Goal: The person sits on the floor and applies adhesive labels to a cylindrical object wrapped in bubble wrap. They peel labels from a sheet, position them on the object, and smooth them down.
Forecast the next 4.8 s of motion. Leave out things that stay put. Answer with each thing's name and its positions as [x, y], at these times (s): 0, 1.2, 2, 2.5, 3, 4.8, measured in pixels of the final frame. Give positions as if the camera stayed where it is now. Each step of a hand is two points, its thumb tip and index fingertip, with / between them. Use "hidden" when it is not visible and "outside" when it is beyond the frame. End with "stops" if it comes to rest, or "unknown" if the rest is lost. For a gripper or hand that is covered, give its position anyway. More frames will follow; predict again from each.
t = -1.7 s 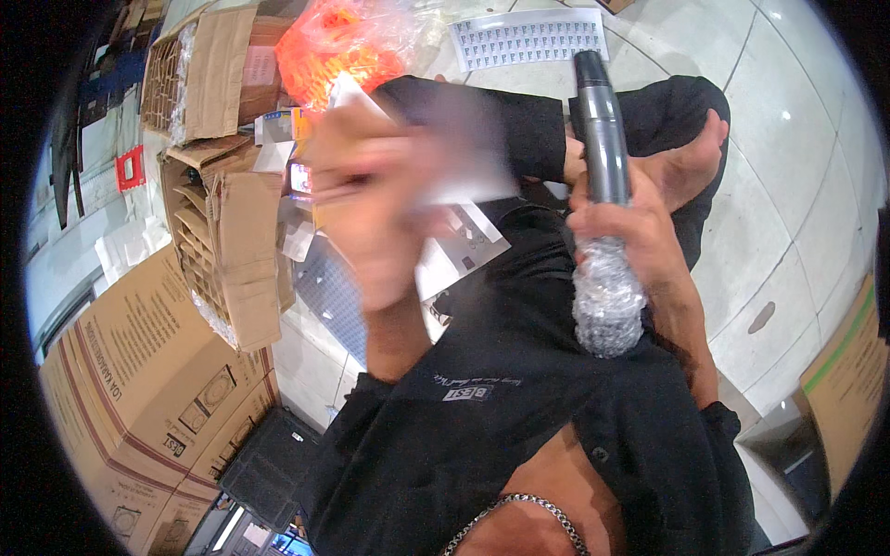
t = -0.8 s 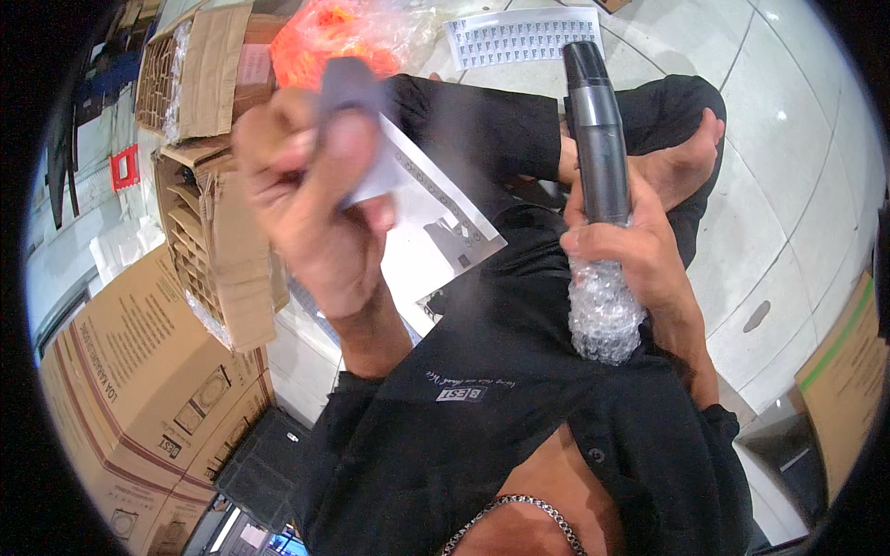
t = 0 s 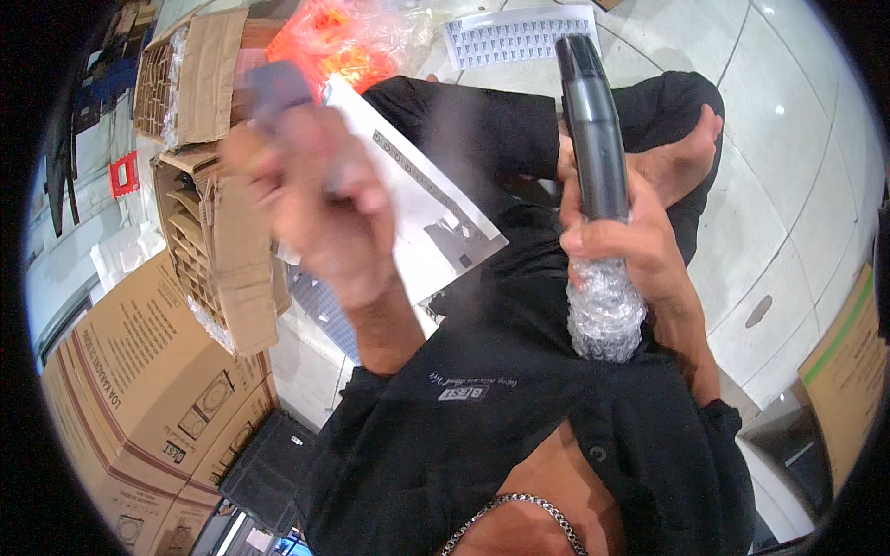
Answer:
small translucent label transfer film: [295, 122] [565, 158] [580, 163] [479, 129] [577, 148] [398, 96]
left hand: [348, 132]/[330, 153] [575, 144]/[496, 153] [589, 154]/[514, 161] [463, 105]/[382, 141] [590, 141]/[516, 148] [438, 75]/[374, 132]

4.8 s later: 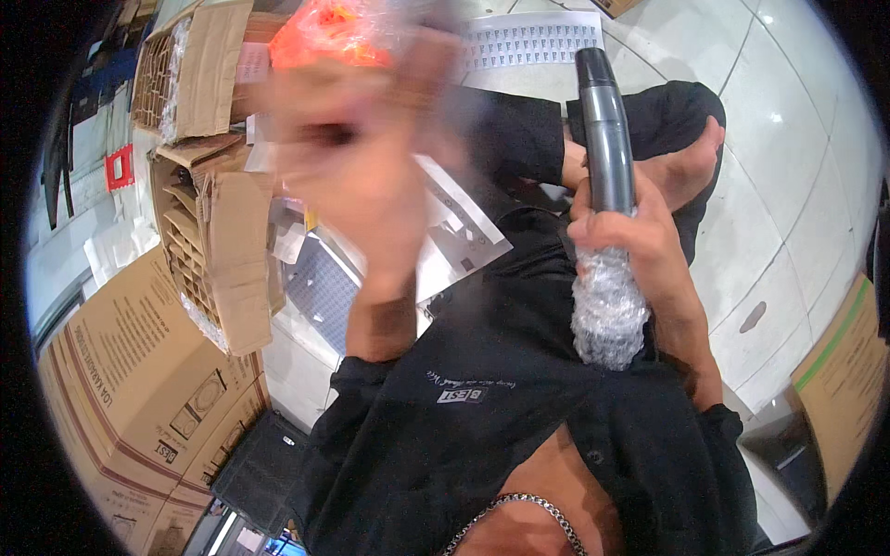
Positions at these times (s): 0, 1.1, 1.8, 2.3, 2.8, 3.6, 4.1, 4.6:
small translucent label transfer film: [431, 83] [557, 118] [397, 43] [592, 136] [567, 120] [563, 118] [537, 105] [560, 140]
left hand: [477, 65]/[401, 119] [555, 98]/[472, 114] [393, 83]/[347, 79] [610, 131]/[545, 138] [563, 101]/[496, 117] [578, 108]/[502, 118] [549, 80]/[477, 124] [567, 127]/[499, 100]
right hand: [579, 231]/[580, 186] [568, 227]/[579, 178] [578, 222]/[594, 179] [576, 231]/[587, 176] [576, 230]/[588, 184] [574, 225]/[588, 181] [581, 222]/[594, 170] [587, 219]/[597, 153]

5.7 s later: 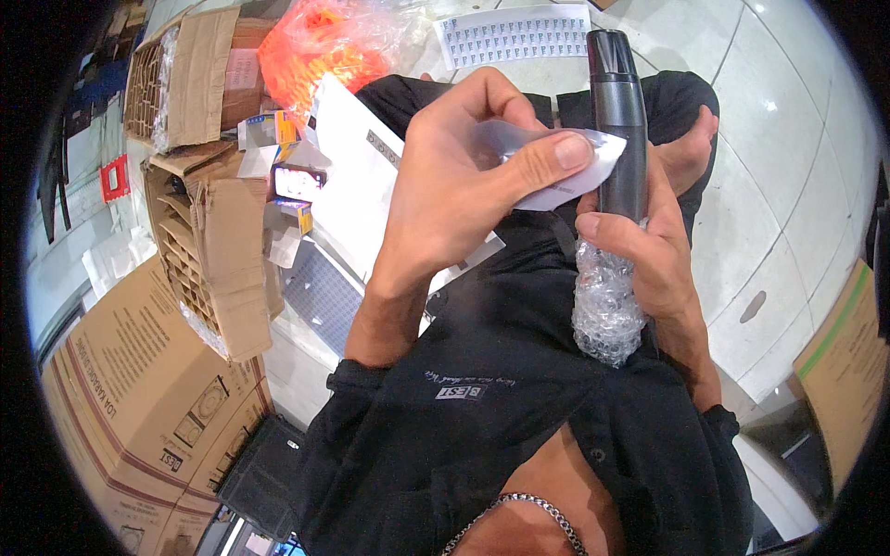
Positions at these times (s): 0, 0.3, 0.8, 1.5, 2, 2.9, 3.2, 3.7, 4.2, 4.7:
small translucent label transfer film: [559, 163] [584, 170] [409, 123] [483, 119] [603, 155] [600, 165] [587, 161] [547, 160] [582, 163] [556, 165]
left hand: [584, 148]/[531, 143] [608, 166]/[551, 159] [438, 115]/[389, 90] [504, 100]/[448, 132] [636, 159]/[571, 152] [627, 160]/[577, 143] [610, 154]/[561, 148] [569, 127]/[516, 133] [599, 153]/[557, 142] [559, 147]/[530, 126]
right hand: [587, 220]/[593, 145] [577, 228]/[590, 150] [590, 220]/[601, 158] [597, 206]/[613, 158] [590, 218]/[606, 155] [588, 221]/[596, 155] [577, 221]/[589, 154] [582, 217]/[592, 155] [577, 216]/[589, 149] [599, 207]/[599, 143]

